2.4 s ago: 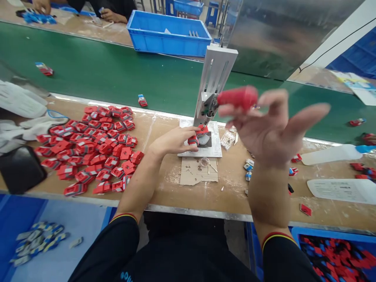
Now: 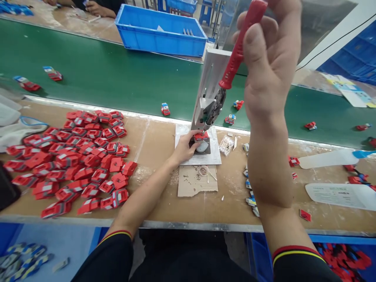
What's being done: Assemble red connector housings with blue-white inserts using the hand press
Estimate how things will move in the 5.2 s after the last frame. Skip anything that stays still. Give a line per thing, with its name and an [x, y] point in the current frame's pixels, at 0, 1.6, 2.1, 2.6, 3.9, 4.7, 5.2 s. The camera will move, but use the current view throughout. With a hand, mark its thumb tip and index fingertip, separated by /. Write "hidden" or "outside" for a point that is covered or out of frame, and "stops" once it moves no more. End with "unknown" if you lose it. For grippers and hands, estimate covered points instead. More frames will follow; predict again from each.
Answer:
red press lever handle: [242, 43] hidden [209, 139] stops
red connector housing: hidden hidden [127, 170] [156, 167] [181, 158] [196, 173] [195, 173]
right hand: [240, 86]/[236, 77] [185, 136]/[188, 145] [239, 157]/[236, 167] [213, 175]/[214, 170] [208, 170]/[207, 174] [211, 169]/[212, 172] [210, 170]/[211, 171]

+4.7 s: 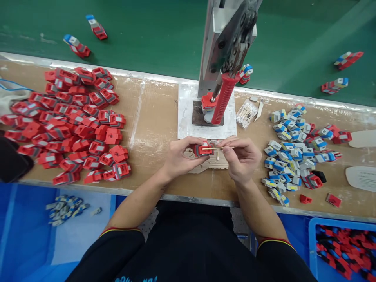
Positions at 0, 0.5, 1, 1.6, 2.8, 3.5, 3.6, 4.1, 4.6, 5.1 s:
red connector housing: [203, 150] [201, 149] [198, 146] [199, 146] [197, 144] [197, 145] [196, 146] [196, 151] [202, 154] [202, 156]
blue-white insert: hidden hidden hidden hidden hidden [281, 143] [282, 142] [228, 154] [222, 159] [216, 157]
left hand: [210, 157]/[206, 145] [209, 155]/[205, 145] [206, 152]/[201, 143] [205, 151]/[204, 145] [204, 151]/[197, 139] [205, 152]/[198, 141] [205, 152]/[199, 140] [202, 162]/[200, 145] [204, 167]/[203, 145] [206, 163]/[203, 153]
right hand: [223, 146]/[224, 149] [221, 147]/[223, 148] [218, 146]/[217, 152] [219, 151]/[222, 155] [307, 132]/[300, 130] [268, 148]/[269, 143] [271, 145]/[273, 138] [222, 169]/[224, 143] [206, 178]/[215, 151] [201, 166]/[213, 154]

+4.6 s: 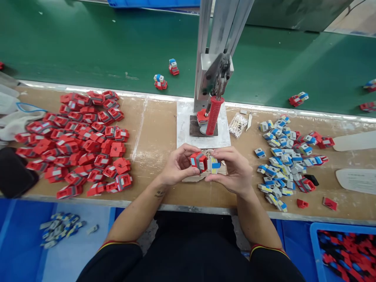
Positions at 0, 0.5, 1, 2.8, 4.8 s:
red connector with blue-white insert: [203, 117] [203, 117] [203, 117] [203, 117] [275, 125]
red connector housing: [199, 161] [199, 163] [204, 168] [200, 162] [184, 126]
blue-white insert: [216, 165] [211, 164] [210, 174] [192, 154] [175, 119]
left hand: [201, 173]/[199, 154] [203, 170]/[200, 160] [203, 183]/[207, 156] [186, 151]/[202, 154] [171, 113]/[181, 119]
right hand: [203, 183]/[209, 158] [198, 172]/[209, 161] [211, 182]/[207, 163] [210, 156]/[198, 149] [285, 121]/[268, 109]

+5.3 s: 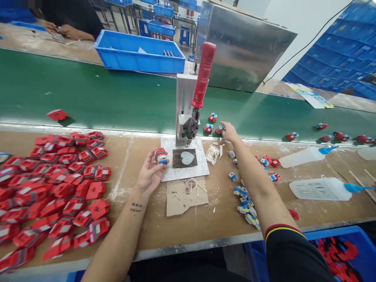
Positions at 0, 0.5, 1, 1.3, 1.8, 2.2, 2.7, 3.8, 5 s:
red press lever handle: [203, 75] [204, 75] [206, 153] [200, 160] [193, 151] [193, 172] hidden [191, 152] [191, 152]
red connector with blue-white insert: [220, 129] [255, 144] stops
red connector housing: [160, 154] [179, 149] [185, 150] [185, 149] [185, 150] [186, 150] [185, 149] [183, 151] [183, 151]
red connector housing: hidden hidden hidden hidden hidden hidden hidden [145, 167] [186, 185]
thin cotton swab: [201, 187] [201, 187] [201, 187] [201, 187] [201, 187] [201, 187] hidden hidden [193, 183]
left hand: [163, 164]/[156, 150] [180, 154]/[177, 143] [187, 155]/[184, 145] [188, 155]/[185, 144] [188, 155]/[185, 144] [189, 155]/[186, 144] [185, 156]/[186, 146] [150, 173]/[143, 161] [189, 194]/[189, 181]
right hand: [222, 129]/[221, 123] [211, 75]/[206, 50] [196, 163]/[194, 157] [200, 172]/[188, 178] [180, 175]/[179, 174] [184, 178]/[191, 178] [167, 160]/[179, 163] [194, 195]/[192, 190] [199, 181]/[202, 185]

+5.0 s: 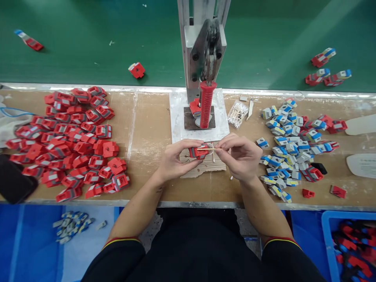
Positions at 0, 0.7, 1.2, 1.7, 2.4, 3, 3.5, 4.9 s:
red connector housing: [199, 151] [194, 147] [195, 148] [195, 148] [190, 144] [188, 139] [195, 147] [203, 165]
blue-white insert with yellow stripe: [262, 143] [262, 143] [262, 143] [262, 143] [262, 143] [264, 135] [223, 151] [210, 179]
thin cotton swab: [209, 149] [210, 147] [208, 151] [209, 150] [213, 149] [217, 153] stops
left hand: [203, 160]/[203, 147] [198, 156]/[197, 143] [199, 154]/[200, 146] [199, 154]/[201, 146] [194, 151]/[195, 141] [192, 150]/[188, 133] [199, 155]/[200, 140] [211, 184]/[201, 162]
right hand: [216, 148]/[220, 152] [214, 146]/[214, 152] [215, 151]/[221, 154] [213, 150]/[217, 153] [219, 151]/[218, 148] [259, 141]/[260, 127] [221, 159]/[222, 142] [241, 169]/[205, 153]

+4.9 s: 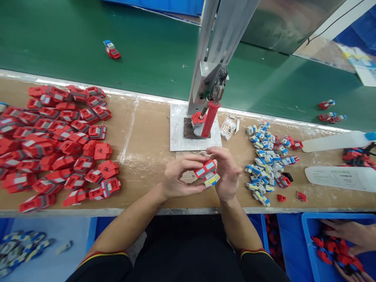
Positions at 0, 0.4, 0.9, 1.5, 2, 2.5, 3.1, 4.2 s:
red press lever handle: [210, 119] [210, 119] [210, 119] [242, 120] outside stops
red connector housing: [198, 119] [198, 119] [198, 119] [198, 119] [198, 119] [210, 123] [253, 125] [242, 95]
blue-white insert: hidden hidden hidden hidden hidden hidden [250, 134] [248, 89]
red connector housing: [206, 168] [207, 172] [200, 158] [186, 135] [184, 134] [184, 130] [169, 106] [188, 115]
blue-white insert with yellow stripe: [211, 180] [212, 184] [204, 170] hidden hidden hidden [162, 103] [180, 109]
left hand: [210, 186]/[205, 165] [212, 189]/[206, 169] [201, 176]/[198, 152] [188, 147]/[189, 141] [185, 146]/[187, 139] [190, 143]/[190, 132] [161, 94]/[165, 98] [192, 113]/[190, 109]
right hand: [238, 170]/[207, 158] [228, 157]/[204, 168] [230, 150]/[206, 152] [356, 161]/[248, 148] [258, 82]/[258, 77] [208, 126]/[208, 119] [256, 126]/[237, 125] outside

